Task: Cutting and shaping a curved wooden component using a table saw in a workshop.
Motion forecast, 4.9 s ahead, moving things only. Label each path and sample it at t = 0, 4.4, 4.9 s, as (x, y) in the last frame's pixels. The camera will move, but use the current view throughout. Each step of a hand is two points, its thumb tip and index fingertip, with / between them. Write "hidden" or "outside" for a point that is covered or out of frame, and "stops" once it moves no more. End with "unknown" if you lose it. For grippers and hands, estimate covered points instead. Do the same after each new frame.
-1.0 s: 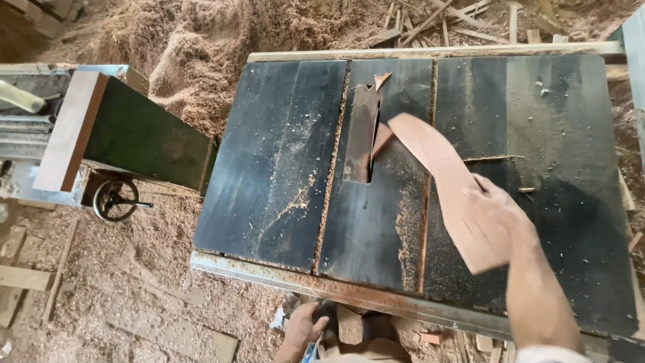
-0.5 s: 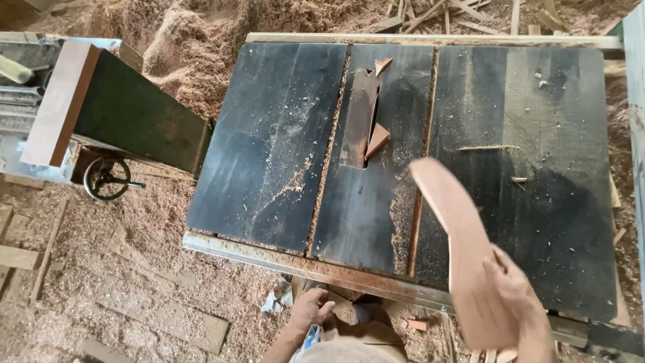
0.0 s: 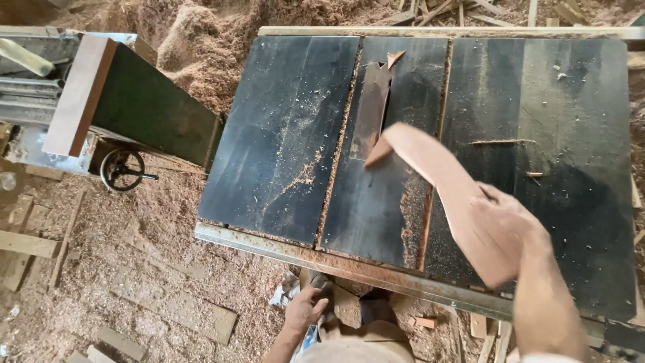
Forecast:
curved wooden board: (456, 194) (490, 220) (490, 220)
left hand: (326, 300)/(322, 293) (258, 171)/(259, 173) unknown

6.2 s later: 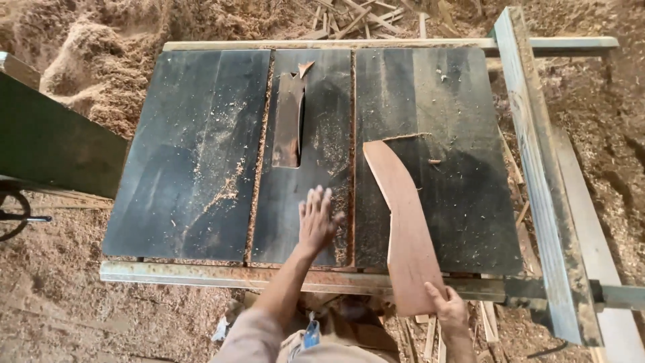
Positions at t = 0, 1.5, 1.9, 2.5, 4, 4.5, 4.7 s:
curved wooden board: (406, 222) hidden hidden (390, 244) (351, 201) (348, 198) (347, 194)
left hand: (341, 215)/(329, 192) (449, 272)/(442, 233) (386, 223)/(369, 197) (356, 268)/(340, 248) (337, 209)/(325, 202) (333, 202)/(324, 196) (334, 199)/(321, 192)

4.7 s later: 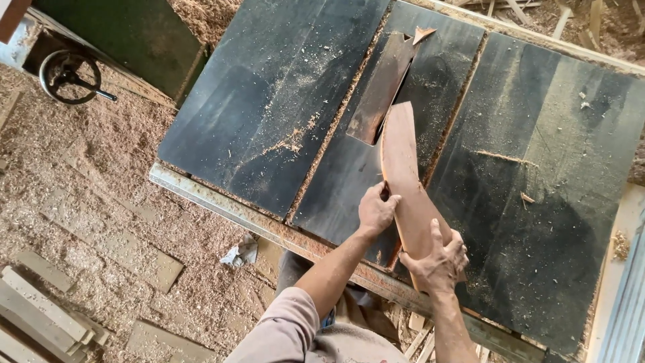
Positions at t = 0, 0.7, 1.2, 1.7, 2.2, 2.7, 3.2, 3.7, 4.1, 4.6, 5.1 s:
curved wooden board: (407, 192) (401, 206) (400, 202) (401, 196) (404, 187) (396, 207) (396, 202) (399, 191) (401, 182) (394, 197) (398, 179)
left hand: (399, 196)/(386, 182) (393, 212)/(384, 201) (393, 208)/(382, 195) (394, 203)/(386, 190) (397, 193)/(385, 179) (387, 212)/(381, 202) (388, 207)/(379, 194) (392, 198)/(380, 183) (394, 187)/(383, 175) (386, 203)/(376, 192) (389, 184)/(380, 175)
right hand: (404, 255)/(436, 222) (398, 274)/(431, 238) (396, 269)/(430, 233) (395, 263)/(429, 228) (401, 252)/(432, 219) (389, 273)/(424, 238) (388, 268)/(423, 234) (393, 257)/(426, 224) (393, 245)/(426, 213) (383, 261)/(419, 230) (383, 242)/(420, 212)

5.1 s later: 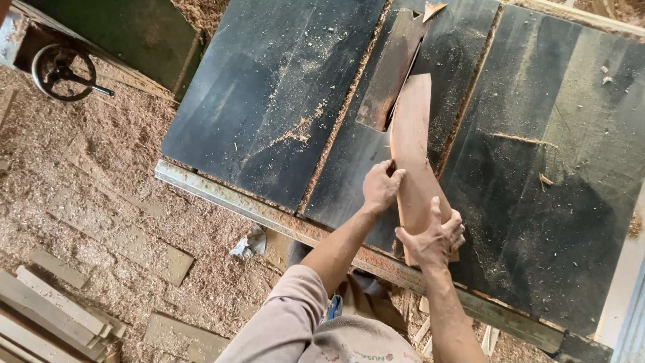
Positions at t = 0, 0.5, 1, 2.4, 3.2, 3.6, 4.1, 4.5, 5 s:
curved wooden board: (413, 165) (407, 178) (413, 157) (406, 159) (405, 155) (411, 136) (404, 144) (407, 138) (405, 136)
left hand: (403, 171)/(393, 162) (398, 184)/(388, 174) (402, 165)/(394, 159) (394, 181)/(388, 175) (392, 179)/(387, 174) (396, 163)/(390, 159) (389, 177)/(384, 173) (390, 171)/(386, 167) (386, 170)/(381, 165)
right hand: (400, 231)/(437, 199) (393, 243)/(431, 212) (394, 221)/(433, 192) (381, 218)/(424, 195) (381, 217)/(423, 192) (382, 196)/(426, 172) (376, 202)/(419, 182) (376, 196)/(419, 175) (375, 194)/(417, 174)

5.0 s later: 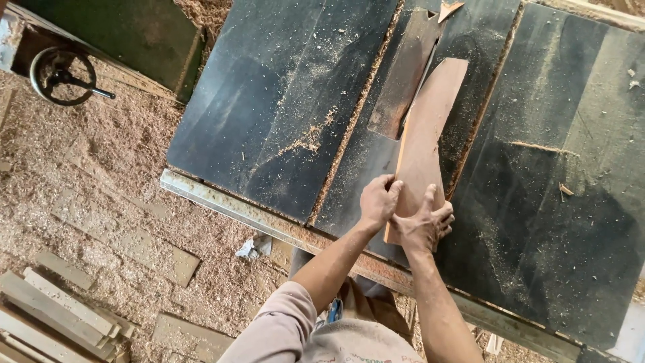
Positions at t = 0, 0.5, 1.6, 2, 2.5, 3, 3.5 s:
curved wooden board: (420, 147) (419, 153) (444, 147) (494, 231) (488, 230) (491, 230) (479, 247)
left hand: (400, 182)/(395, 176) (397, 192)/(392, 185) (411, 192)/(407, 186) (410, 238)/(405, 223) (414, 241)/(407, 219) (415, 240)/(408, 217) (395, 266)/(391, 248)
right hand: (389, 207)/(433, 188) (389, 210)/(431, 192) (414, 211)/(458, 188) (509, 299)/(478, 288) (475, 291)/(500, 281) (471, 298)/(489, 288) (432, 308)/(450, 299)

